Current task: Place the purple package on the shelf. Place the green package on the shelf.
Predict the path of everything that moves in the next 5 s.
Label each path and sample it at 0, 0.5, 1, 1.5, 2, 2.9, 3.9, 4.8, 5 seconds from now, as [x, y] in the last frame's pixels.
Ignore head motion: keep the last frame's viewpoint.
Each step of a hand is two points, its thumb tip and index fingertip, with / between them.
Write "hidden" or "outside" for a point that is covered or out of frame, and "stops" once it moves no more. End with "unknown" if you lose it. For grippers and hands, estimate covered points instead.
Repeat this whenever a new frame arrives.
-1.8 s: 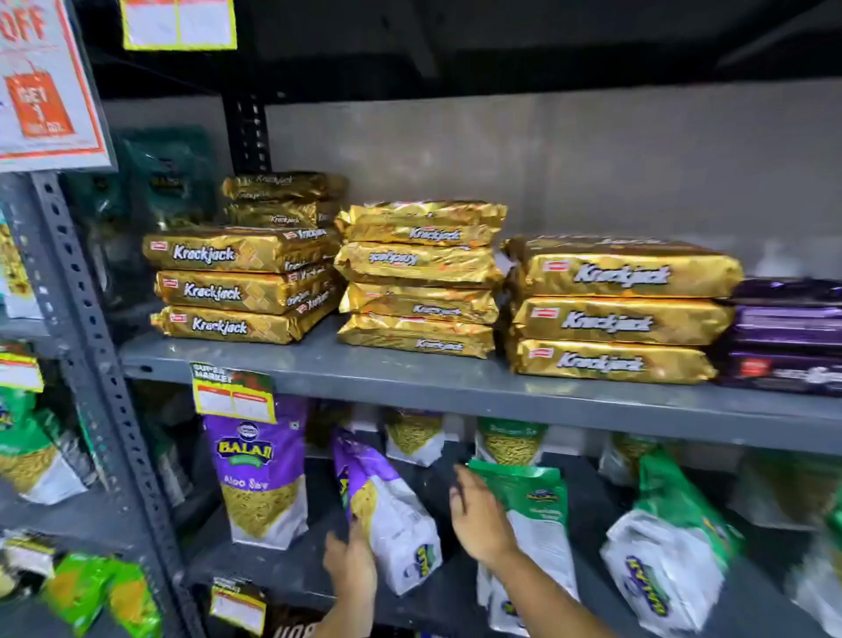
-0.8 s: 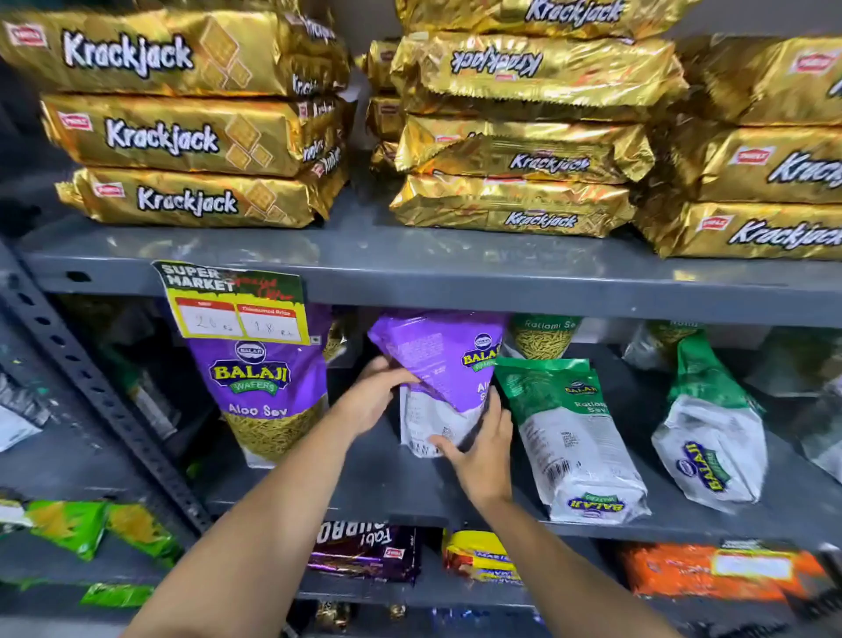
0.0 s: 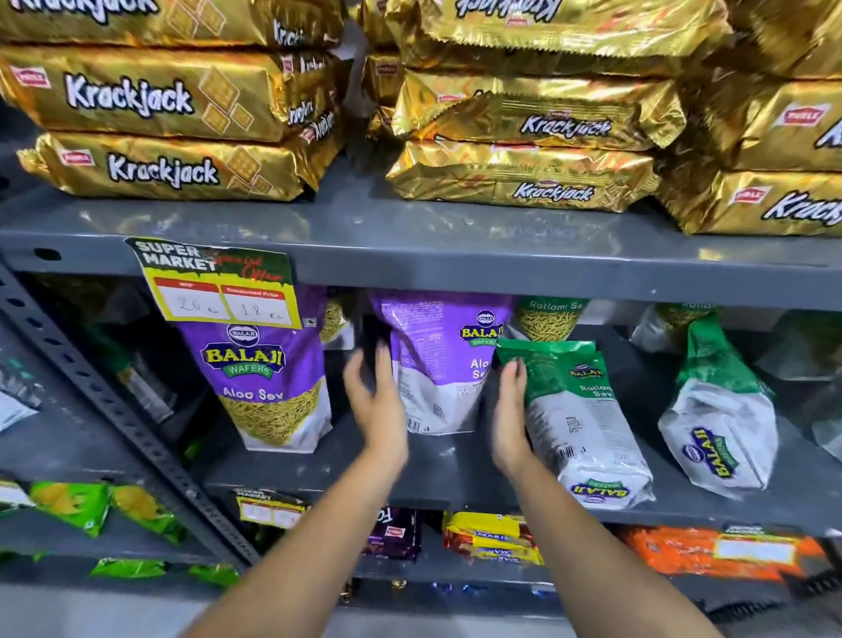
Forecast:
green Balaji Ratlami Sev pouch: [579, 424] [579, 424] [579, 424] [579, 424] [579, 424] [557, 422] [558, 358] stops
left hand: [384, 356]/[368, 353] [400, 362]/[419, 370] [462, 450]/[410, 385] [443, 432]/[409, 368] [426, 449]/[410, 379] [571, 422]/[545, 425] [565, 406]/[534, 399] [601, 436]/[540, 378] [603, 428]/[531, 369]
right hand: [502, 361]/[510, 360] [484, 394]/[465, 401] [482, 375]/[467, 375] [499, 297]/[495, 287] [502, 309]/[500, 319] [577, 410]/[584, 417] [689, 312]/[632, 312] [625, 360]/[588, 371] [610, 395]/[594, 401]

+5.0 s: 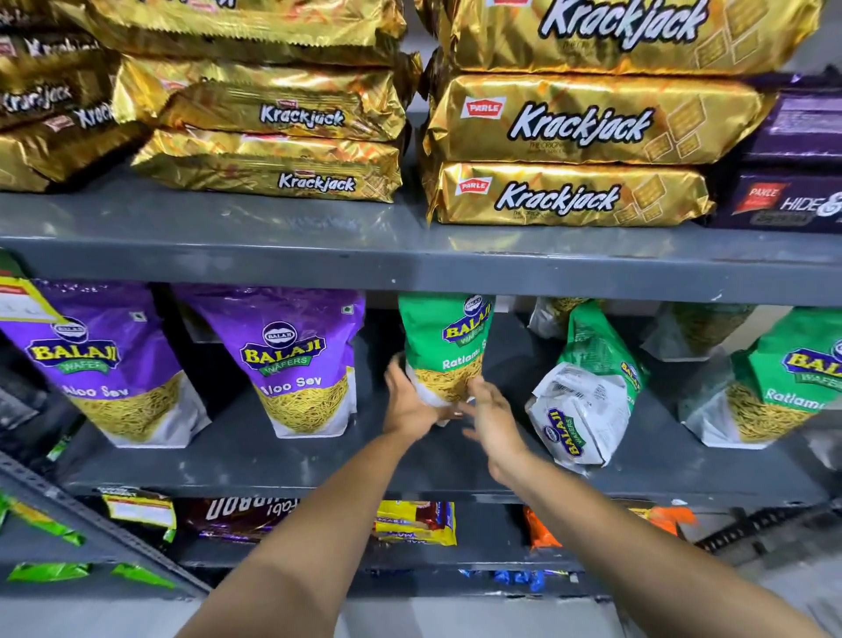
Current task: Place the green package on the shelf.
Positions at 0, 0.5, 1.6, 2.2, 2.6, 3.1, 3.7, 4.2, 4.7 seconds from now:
green Balaji Ratlami Sev pouch: [587, 388] [587, 388] [583, 389] [626, 362] [594, 350] [589, 351] [591, 354] [589, 349] [607, 354]
left hand: [469, 413]/[413, 357] [440, 422]/[424, 364] [596, 387]/[551, 377] [616, 401]/[583, 376] [586, 404]/[555, 375] [571, 379]/[554, 369] [591, 439]/[560, 397] [607, 419]/[554, 371] [613, 427]/[563, 369]
right hand: [473, 381]/[458, 387] [511, 286]/[522, 273] [609, 387]/[599, 406] [636, 369]/[658, 343] [617, 367]/[636, 331] [674, 353]/[625, 359] [654, 358]/[622, 358] [690, 320]/[690, 311] [696, 295]/[713, 284]

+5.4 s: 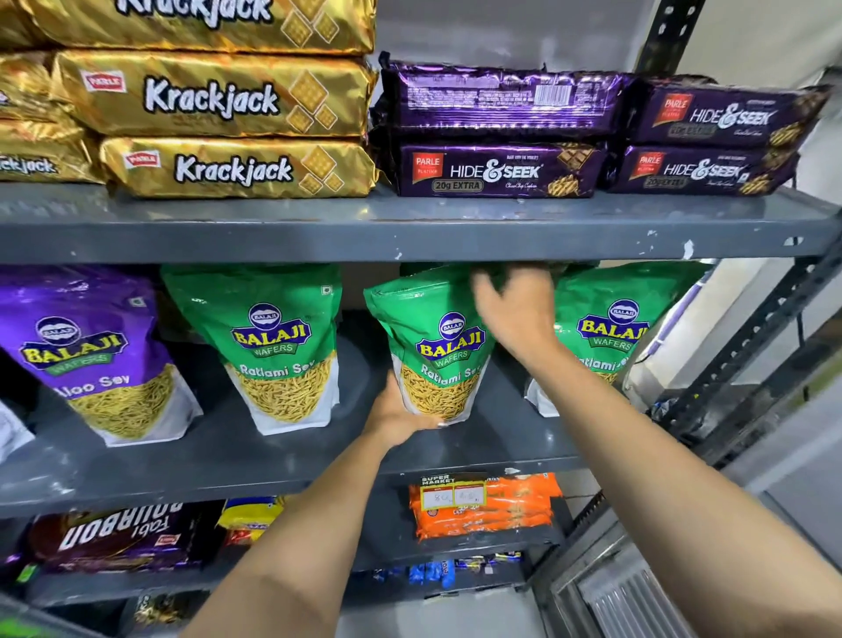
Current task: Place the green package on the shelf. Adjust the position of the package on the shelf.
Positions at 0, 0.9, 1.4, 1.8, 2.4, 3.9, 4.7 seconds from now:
green Balaji Ratlami Sev pouch: [268, 347] [268, 347] [272, 351] [276, 354] [285, 357] stops
left hand: [449, 425]/[411, 373] [372, 445]/[318, 409] [291, 420]/[257, 372] [287, 432]/[262, 379] [154, 449]/[69, 412] outside outside
right hand: [478, 266]/[491, 278] [372, 365]/[364, 349] [282, 371]/[307, 337] [283, 382]/[312, 346] [176, 399]/[184, 377] outside outside

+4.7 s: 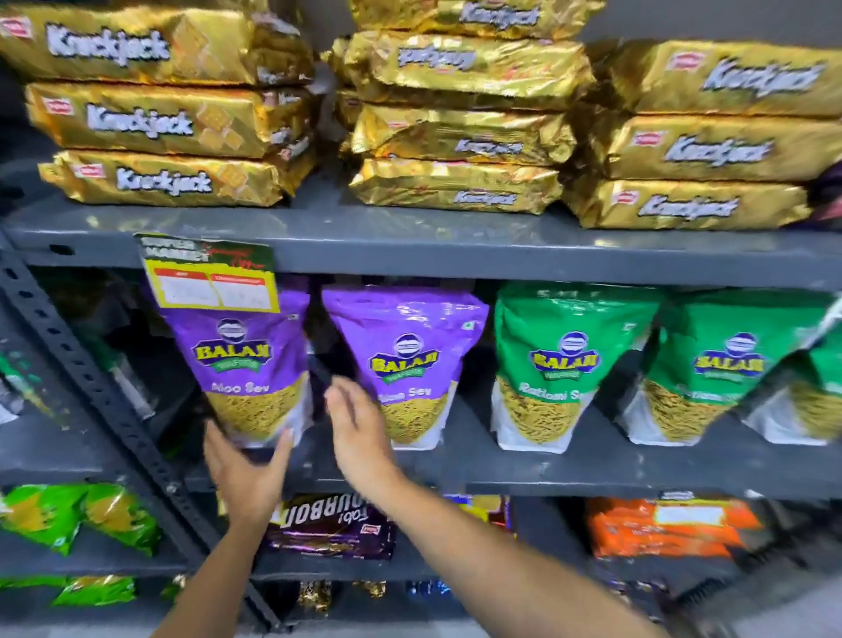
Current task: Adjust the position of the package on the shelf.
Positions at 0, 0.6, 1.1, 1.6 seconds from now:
green Balaji Ratlami Sev pouch: [805, 388] [805, 388] [841, 378] [835, 395]
left hand: [289, 428]/[216, 418] [747, 527]/[745, 488] outside outside
right hand: [331, 393]/[327, 380] outside outside outside

